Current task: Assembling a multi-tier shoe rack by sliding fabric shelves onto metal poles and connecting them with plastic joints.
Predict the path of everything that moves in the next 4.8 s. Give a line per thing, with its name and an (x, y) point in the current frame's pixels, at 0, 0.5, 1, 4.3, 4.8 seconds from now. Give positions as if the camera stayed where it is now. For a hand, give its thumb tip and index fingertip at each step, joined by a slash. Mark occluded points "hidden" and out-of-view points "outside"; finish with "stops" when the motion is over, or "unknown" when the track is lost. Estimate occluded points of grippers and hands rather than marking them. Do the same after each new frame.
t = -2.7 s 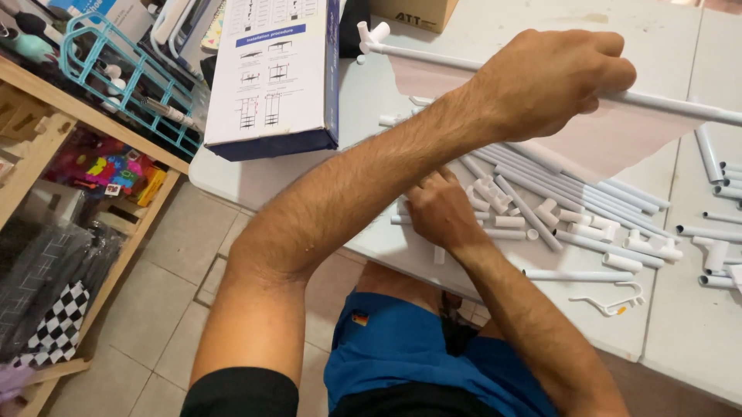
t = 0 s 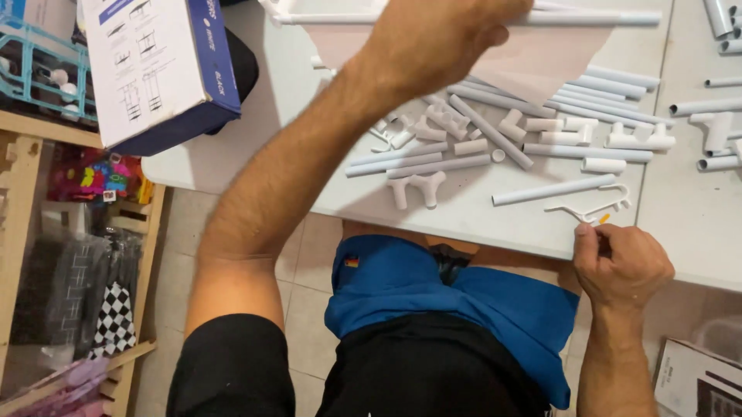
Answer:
white plastic corner connector: hidden hidden hidden (483, 177) (502, 184)
right hand: (587, 221)/(594, 237) (601, 213)/(607, 225) (606, 215)/(610, 232) (478, 195)/(496, 162) (495, 205)/(527, 163)

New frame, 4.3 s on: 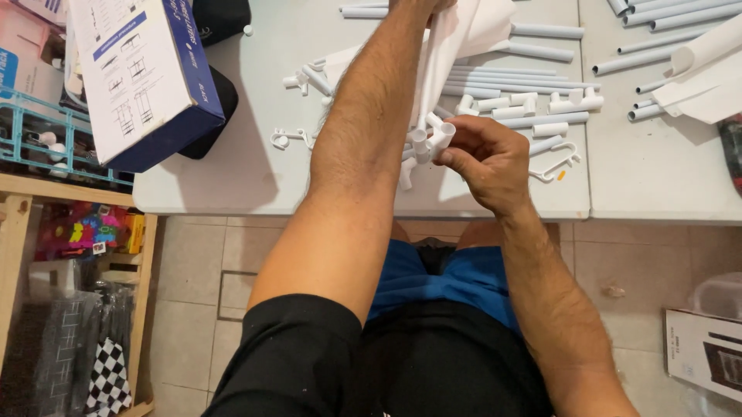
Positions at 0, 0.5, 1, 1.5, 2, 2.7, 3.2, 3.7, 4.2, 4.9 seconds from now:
white fabric shelf with poles: hidden hidden (401, 73) (390, 81) (385, 78) (387, 85) (386, 78) (383, 76) (389, 104) (367, 134)
white plastic corner connector: (438, 137) (458, 144) (582, 129) (547, 128) (543, 133) (532, 156) (535, 146) (522, 144) (526, 195) (408, 246)
right hand: (437, 154)/(447, 122) (455, 164)/(474, 121) (558, 146)/(561, 122) (543, 135)/(533, 128) (526, 142)/(524, 134) (507, 164)/(520, 148) (505, 158)/(516, 145) (493, 157)/(506, 147) (500, 200)/(513, 192) (460, 159)/(465, 127)

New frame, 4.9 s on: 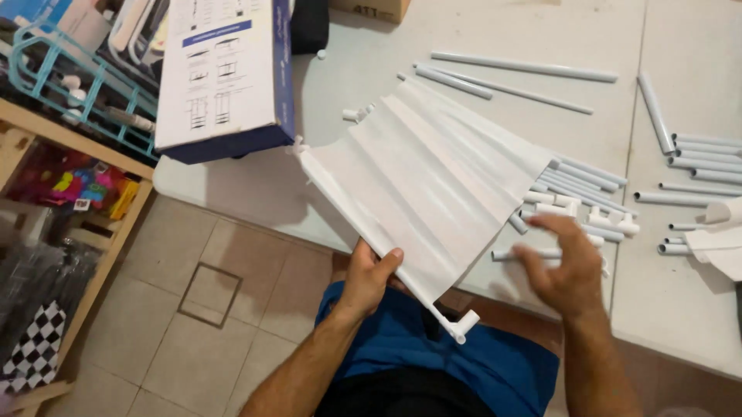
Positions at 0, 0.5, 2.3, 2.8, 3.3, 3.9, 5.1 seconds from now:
white fabric shelf with poles: (427, 191) (418, 189) (472, 284) (472, 284) (472, 284) (459, 291) (448, 294)
white plastic corner connector: (463, 327) (471, 324) (333, 380) (333, 380) (333, 380) (334, 384) (328, 377)
white plastic corner connector: hidden hidden (379, 147) (392, 147) (387, 137) (440, 209) (503, 149)
left hand: (400, 249)/(393, 235) (402, 250)/(393, 235) (327, 226)/(327, 225) (380, 151)/(390, 140) (387, 153)/(394, 140) (398, 194)/(386, 180) (385, 181)/(376, 179)
right hand: (516, 246)/(532, 219) (516, 135)/(513, 120) unknown

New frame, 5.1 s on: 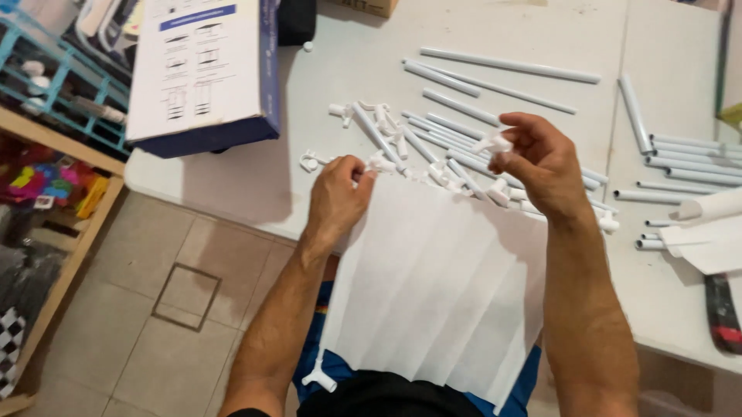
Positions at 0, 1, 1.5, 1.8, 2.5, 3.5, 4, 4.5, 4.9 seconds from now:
white fabric shelf with poles: (438, 290) (456, 297) (450, 302) (457, 306) (454, 311) (463, 315) (453, 309) (449, 304) (467, 325)
white plastic corner connector: (319, 378) hidden hidden hidden hidden (359, 395) hidden hidden hidden
white plastic corner connector: (493, 145) (560, 246) (553, 192) (559, 198) hidden (534, 242) (511, 183) (499, 186) (524, 241)
left hand: (375, 177)/(366, 175) (546, 252)/(568, 235) (540, 198)/(559, 182) (549, 205)/(571, 187) (535, 216)/(541, 208) (547, 257)/(552, 260) (532, 202)/(517, 201) (521, 204)/(503, 203) (543, 261)/(532, 256)
right hand: (497, 161)/(505, 123) (565, 256)/(583, 242) (549, 241)/(550, 224) (566, 248)/(552, 232) (555, 245)/(538, 227) (537, 260)/(516, 255) (518, 335)/(499, 331) (503, 379)/(508, 397) (528, 281)/(520, 260)

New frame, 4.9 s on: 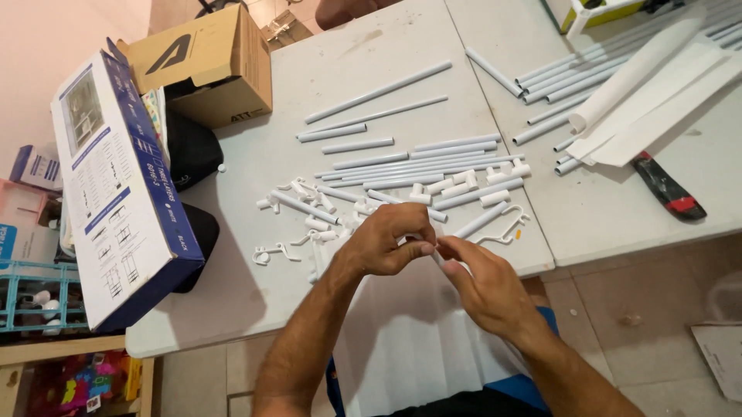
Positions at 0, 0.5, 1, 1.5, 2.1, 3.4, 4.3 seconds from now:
white fabric shelf with poles: (415, 330) (420, 330) (419, 326) (412, 334) (397, 331) (404, 341) (429, 313)
white plastic corner connector: (408, 240) (412, 233) (390, 220) (388, 218) hidden hidden (532, 157)
left hand: (436, 245)/(431, 245) (436, 241)/(438, 226) (415, 229)/(418, 216) (414, 230)/(415, 212) (396, 179)/(400, 207) (403, 203)/(410, 223) (325, 290)/(320, 284)
right hand: (447, 264)/(440, 248) (441, 260)/(430, 228) (451, 283)/(436, 278) (423, 241)/(406, 251) (419, 233)/(413, 233) (427, 224)/(420, 253) (524, 193)/(515, 194)

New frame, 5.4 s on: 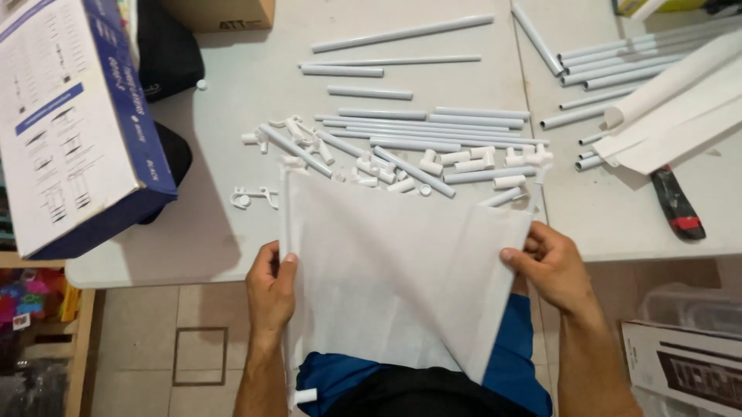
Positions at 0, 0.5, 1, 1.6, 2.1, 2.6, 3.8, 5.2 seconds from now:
white fabric shelf with poles: (394, 276) (362, 271) (374, 289) (468, 344) (439, 369) (472, 361) (371, 290) (434, 336)
white plastic corner connector: (301, 397) (282, 398) (273, 390) (224, 365) (236, 394) (264, 373) hidden (293, 387)
white plastic corner connector: (540, 160) (475, 136) (508, 158) (692, 216) hidden hidden (511, 162) (644, 271)
left hand: (288, 259)/(291, 249) (254, 261)/(255, 253) (256, 272)/(260, 261) (243, 342)/(266, 346) (256, 380)/(262, 372) (270, 364)/(270, 360) (254, 277)/(251, 267) (246, 344)/(249, 316)
right hand: (502, 254)/(505, 232) (455, 298)/(456, 283) (468, 327)/(461, 302) (583, 349)/(664, 286) unknown

